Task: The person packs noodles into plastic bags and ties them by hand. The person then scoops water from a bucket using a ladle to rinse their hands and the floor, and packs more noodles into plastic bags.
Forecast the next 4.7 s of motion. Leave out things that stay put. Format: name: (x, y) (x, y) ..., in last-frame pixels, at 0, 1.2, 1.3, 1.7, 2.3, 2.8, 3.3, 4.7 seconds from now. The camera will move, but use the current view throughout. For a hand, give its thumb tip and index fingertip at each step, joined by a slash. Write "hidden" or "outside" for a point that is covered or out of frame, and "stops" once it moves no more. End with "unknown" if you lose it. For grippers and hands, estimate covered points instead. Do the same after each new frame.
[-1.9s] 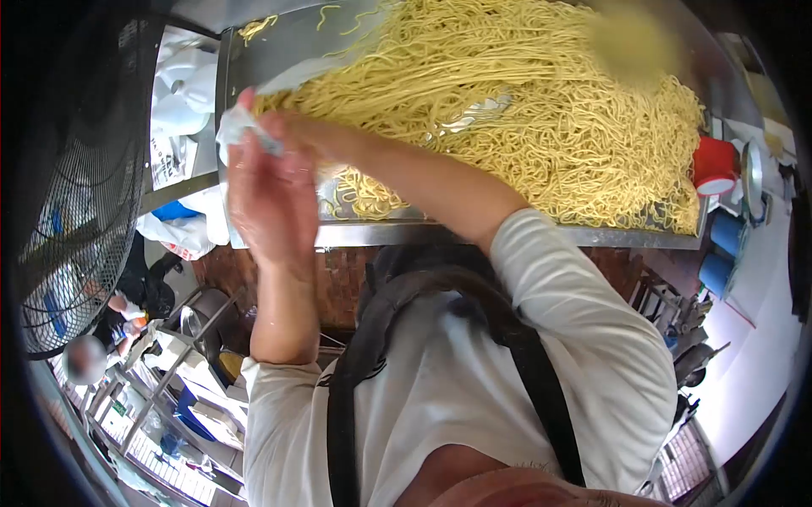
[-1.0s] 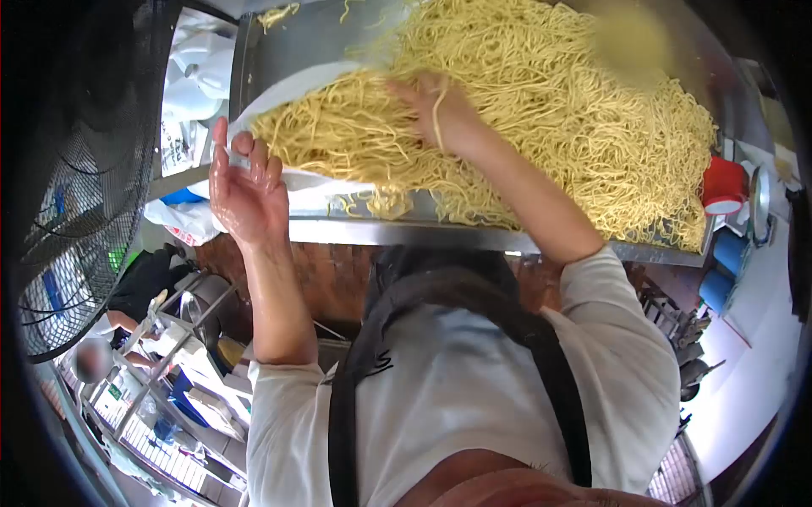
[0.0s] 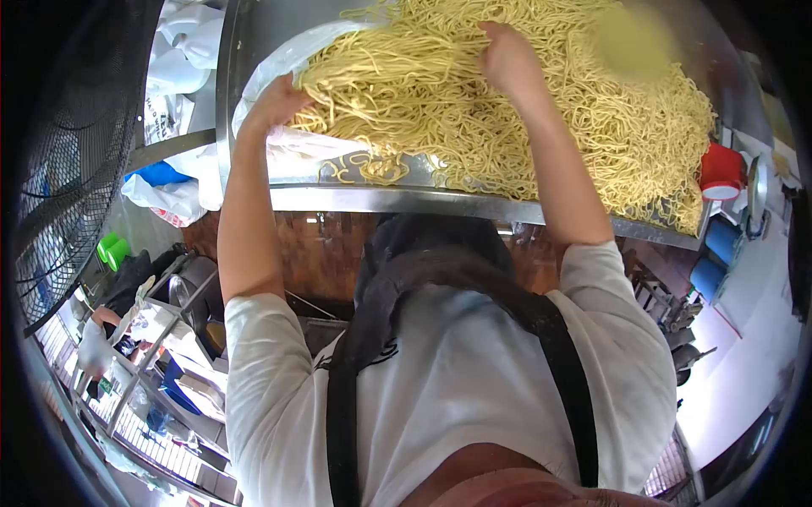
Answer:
white plastic bag of noodles: (302, 101) (315, 103) (333, 92) (330, 118) (325, 115) (318, 111) (310, 110) (323, 107)
left hand: (313, 99)/(302, 89) (280, 77)/(280, 75) (318, 66)/(320, 56) (246, 86)/(238, 63) (337, 92)/(330, 82) (321, 99)/(309, 90) (306, 102)/(299, 104) (236, 93)/(242, 83)
right hand: (468, 48)/(465, 27) (388, 91)/(383, 61) (359, 73)/(354, 56) (363, 102)/(325, 85) (535, 66)/(524, 41) (574, 59)/(571, 32) (505, 78)/(489, 59) (372, 74)/(342, 57)

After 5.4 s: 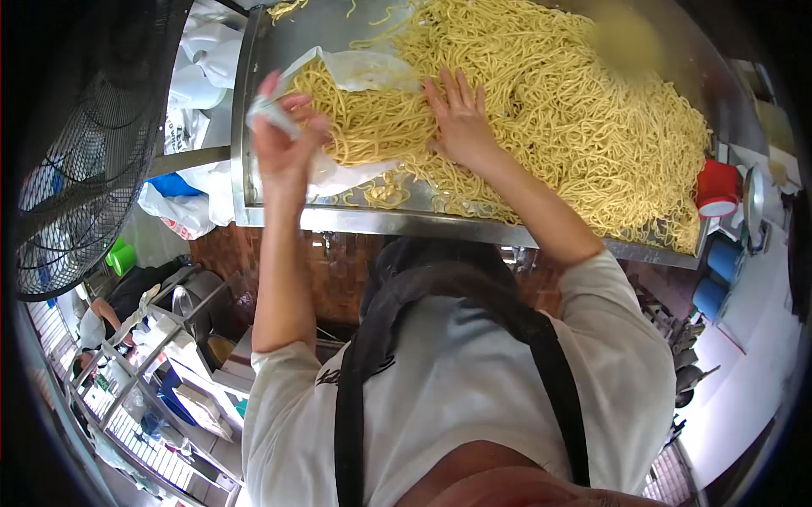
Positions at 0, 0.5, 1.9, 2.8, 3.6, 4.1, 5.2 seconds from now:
white plastic bag of noodles: (345, 120) (327, 117) (324, 134) (331, 118) (335, 123) (310, 153) (312, 139)
left hand: (329, 121)/(295, 84) (365, 130)/(361, 105) (257, 158)/(257, 123) (367, 124)/(354, 102) (301, 104)/(289, 80) (208, 167)/(235, 180) (332, 163)/(329, 135)
right hand: (435, 121)/(419, 83) (487, 75)/(472, 46) (373, 129)/(355, 89) outside (630, 58)/(630, 54) (340, 136)/(325, 123) (386, 118)/(392, 103)

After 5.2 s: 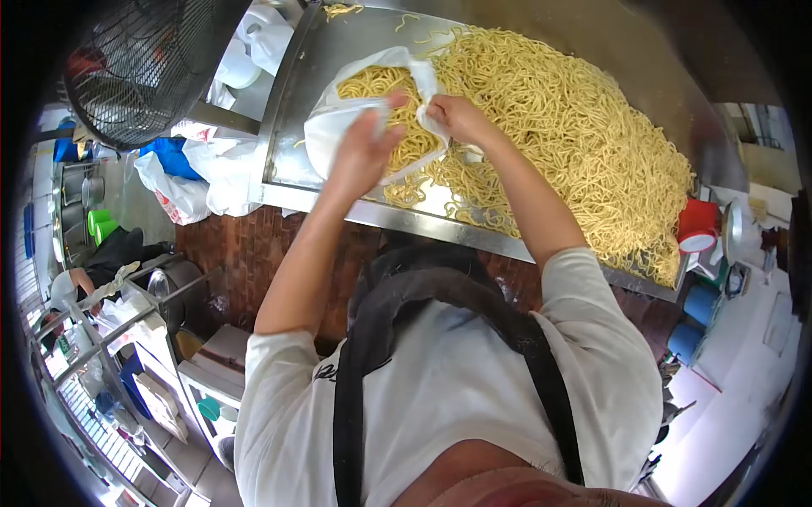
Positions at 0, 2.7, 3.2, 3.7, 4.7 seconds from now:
white plastic bag of noodles: (368, 114) hidden hidden (752, 260) (752, 260)

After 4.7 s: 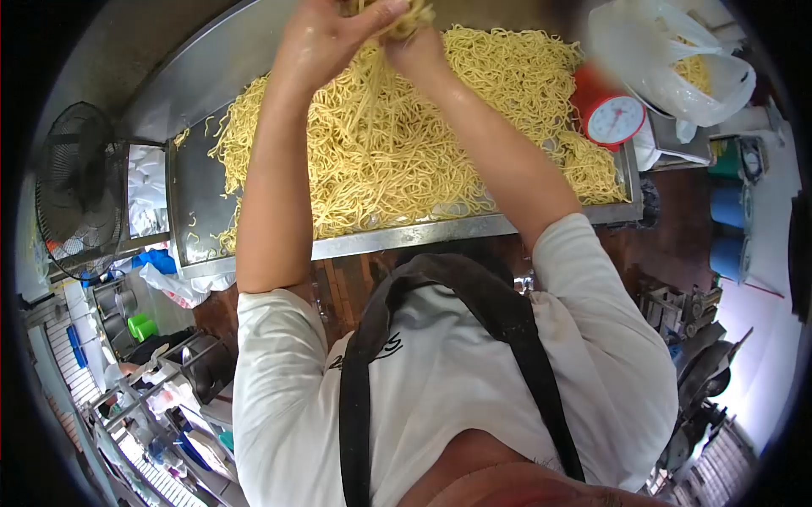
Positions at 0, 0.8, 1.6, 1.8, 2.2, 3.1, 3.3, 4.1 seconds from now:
white plastic bag of noodles: (672, 66) (672, 66) (672, 66) (672, 66) (672, 66) (672, 66) (672, 66) (707, 81)
handful of yellow noodles: (387, 28) outside outside outside (575, 31) (670, 30) (737, 78) (690, 58)
left hand: (397, 3)/outside outside unknown
right hand: (370, 24)/(377, 2) (414, 13)/(427, 5) unknown

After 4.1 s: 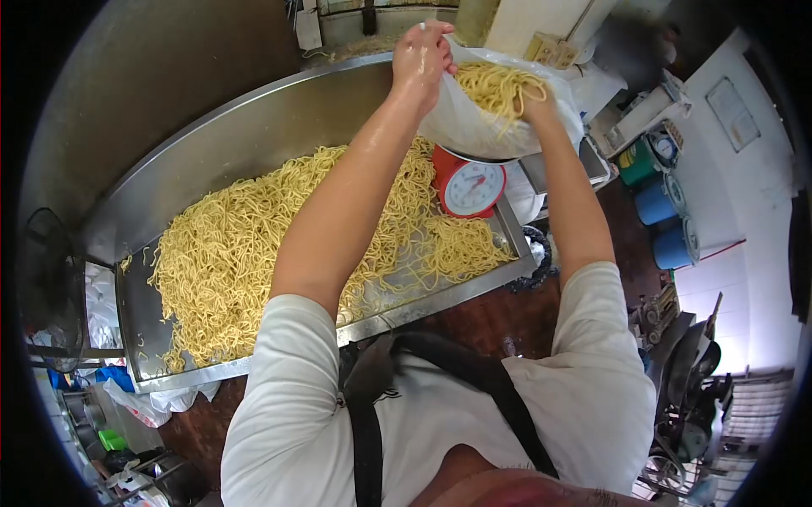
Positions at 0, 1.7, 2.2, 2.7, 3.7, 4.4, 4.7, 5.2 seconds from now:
white plastic bag of noodles: (497, 104) hidden hidden (344, 286) (316, 304) (320, 294) (330, 306) (330, 300)

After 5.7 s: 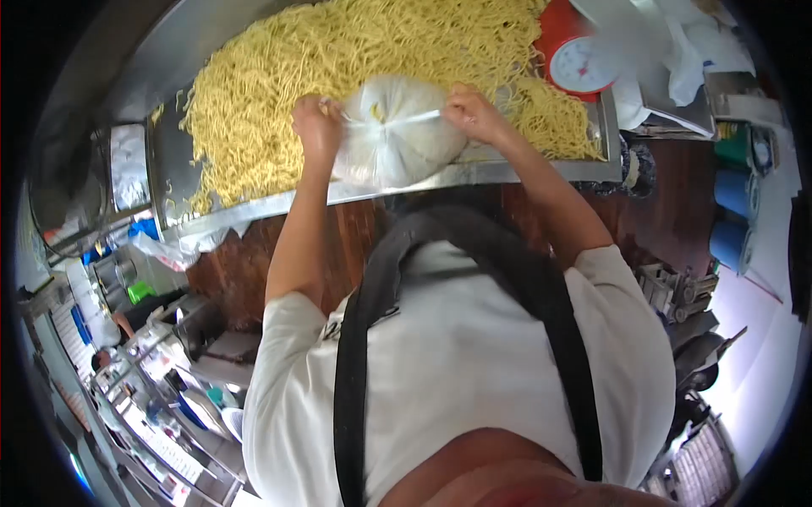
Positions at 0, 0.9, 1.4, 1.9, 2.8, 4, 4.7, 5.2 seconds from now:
white plastic bag of noodles: (396, 131) (452, 189) (580, 401) (534, 497) outside stops
steel water ladle: hidden hidden (402, 439) (402, 439) (402, 439) (396, 436) (369, 354) (384, 333)
left hand: (344, 118)/(334, 116) (439, 147)/(437, 147) (594, 377)/(592, 372) outside (468, 483)/(462, 483) (382, 414)/(385, 412) (385, 348)/(391, 348) (399, 324)/(398, 323)
right hand: (442, 116)/(448, 115) (564, 310)/(565, 307) (533, 423)/(536, 419) (530, 486)/(509, 504) (474, 406)/(468, 403) (390, 348)/(389, 344) (383, 315)/(383, 309) (391, 336)/(387, 332)

